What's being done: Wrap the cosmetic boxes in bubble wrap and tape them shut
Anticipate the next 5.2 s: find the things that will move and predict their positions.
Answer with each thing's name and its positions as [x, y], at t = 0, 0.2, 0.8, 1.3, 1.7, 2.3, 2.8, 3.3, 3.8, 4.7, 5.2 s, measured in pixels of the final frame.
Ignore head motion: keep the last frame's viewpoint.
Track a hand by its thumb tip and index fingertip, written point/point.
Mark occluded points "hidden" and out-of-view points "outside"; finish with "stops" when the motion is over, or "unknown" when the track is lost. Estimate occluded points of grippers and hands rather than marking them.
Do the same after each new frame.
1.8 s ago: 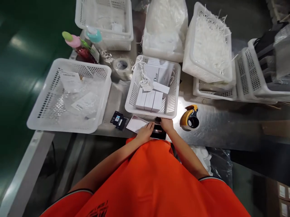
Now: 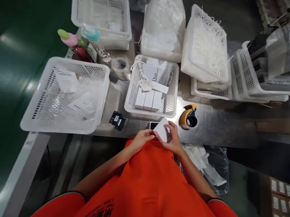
white Dior box lid (first): [161, 130] [167, 128] [153, 129] [153, 129] [154, 130] [182, 132] [187, 135] stops
white box base with black lining (first): [155, 128] [156, 130] [153, 134] [153, 135] [154, 135] [178, 137] [179, 138] [181, 139] stops
white Dior box lid (second): [158, 100] [158, 100] [158, 100] [158, 100] [158, 100] [158, 100] [159, 97] [167, 104] [147, 132] [130, 130] [140, 124]
white box base with black lining (second): [155, 99] [155, 99] [155, 99] [155, 99] [155, 99] [155, 99] [156, 97] [167, 113] [154, 132] [159, 132] [162, 133]
left hand: [156, 136]/[154, 134] [151, 129]/[149, 131] [153, 128]/[151, 126] [151, 132]/[150, 127] [154, 131]/[152, 127] [120, 125]/[122, 123] [128, 121]/[130, 118] [138, 122]/[142, 116] [146, 125]/[149, 112] [125, 135]/[124, 113] [136, 128]/[131, 119]
right hand: [161, 139]/[164, 125] [167, 137]/[166, 127] [157, 138]/[152, 130] [154, 138]/[151, 128] [154, 138]/[151, 128] [178, 136]/[183, 129] [153, 103]/[159, 96] [174, 109]/[174, 103] [146, 136]/[154, 112] unknown

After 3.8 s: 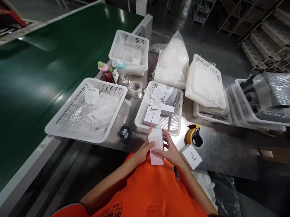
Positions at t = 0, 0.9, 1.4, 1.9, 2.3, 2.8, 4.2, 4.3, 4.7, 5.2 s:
white Dior box lid (second): [155, 146] [140, 143] [145, 139] [140, 136] stops
white box base with black lining (second): [161, 147] [165, 149] [166, 150] [161, 145] [157, 144] [154, 144] [157, 143] stops
small black card with barcode: [127, 136] [127, 136] [127, 136] [127, 136] [127, 136] [127, 136] [125, 139] [126, 141] [151, 147] [157, 148]
black foam strip: hidden hidden hidden hidden hidden hidden [172, 138] [174, 138] [182, 128] [182, 128]
left hand: [155, 140]/[157, 129] [134, 147]/[133, 127] [140, 142]/[136, 134] [158, 155]/[158, 138] [150, 152]/[154, 137] [149, 152]/[154, 137] [125, 144]/[123, 143] [126, 146]/[124, 144] [144, 150]/[147, 145] [150, 148]/[149, 143]

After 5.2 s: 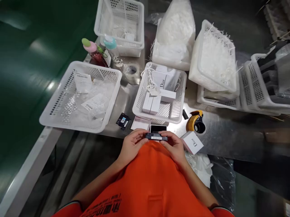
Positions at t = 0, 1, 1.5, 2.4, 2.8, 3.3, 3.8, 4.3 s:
small black card with barcode: [156, 137] [160, 132] [157, 133] [156, 132] [156, 133] [157, 133] stops
left hand: [148, 138]/[148, 133] [151, 136]/[153, 124] [150, 136]/[154, 125] [150, 135]/[154, 124] [149, 135]/[153, 125] [151, 135]/[154, 131] stops
right hand: [161, 141]/[161, 136] [161, 134]/[162, 131] [160, 134]/[159, 132] [160, 134]/[158, 131] [161, 134]/[160, 134] [162, 134]/[160, 134] [165, 134]/[164, 129] [163, 137]/[162, 132]

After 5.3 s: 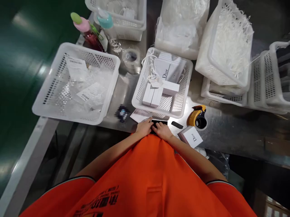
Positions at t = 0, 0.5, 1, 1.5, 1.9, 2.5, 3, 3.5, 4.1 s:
white box base with black lining (second): [159, 125] [159, 128] [160, 129] [157, 131] [160, 131] [159, 129] stops
small black card with barcode: [155, 125] hidden hidden hidden [160, 132] [159, 129] stops
black foam strip: [177, 125] [177, 125] [177, 125] [177, 125] [177, 125] [177, 125] [177, 125] [186, 115] [159, 123]
left hand: [150, 128]/[152, 125] [150, 130]/[153, 129] [149, 131]/[152, 129] [152, 130]/[153, 126] [154, 126]/[154, 122] [151, 127]/[154, 121] [139, 126]/[140, 125] [147, 127]/[149, 124] [151, 133]/[155, 120]
right hand: [154, 129]/[152, 126] [151, 133]/[153, 132] [150, 132]/[150, 131] [154, 131]/[153, 130] [161, 133]/[160, 132] [165, 132]/[168, 124] [163, 127]/[166, 123] [186, 119]/[184, 118] [163, 125]/[158, 123]

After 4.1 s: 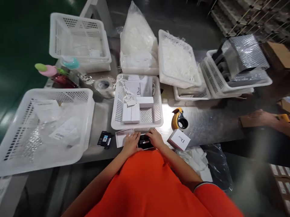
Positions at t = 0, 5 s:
white Dior box lid (second): [124, 138] [143, 143]
white box base with black lining (second): [145, 142] [145, 151]
right hand: [149, 136]/[144, 136] [146, 145]/[151, 139]

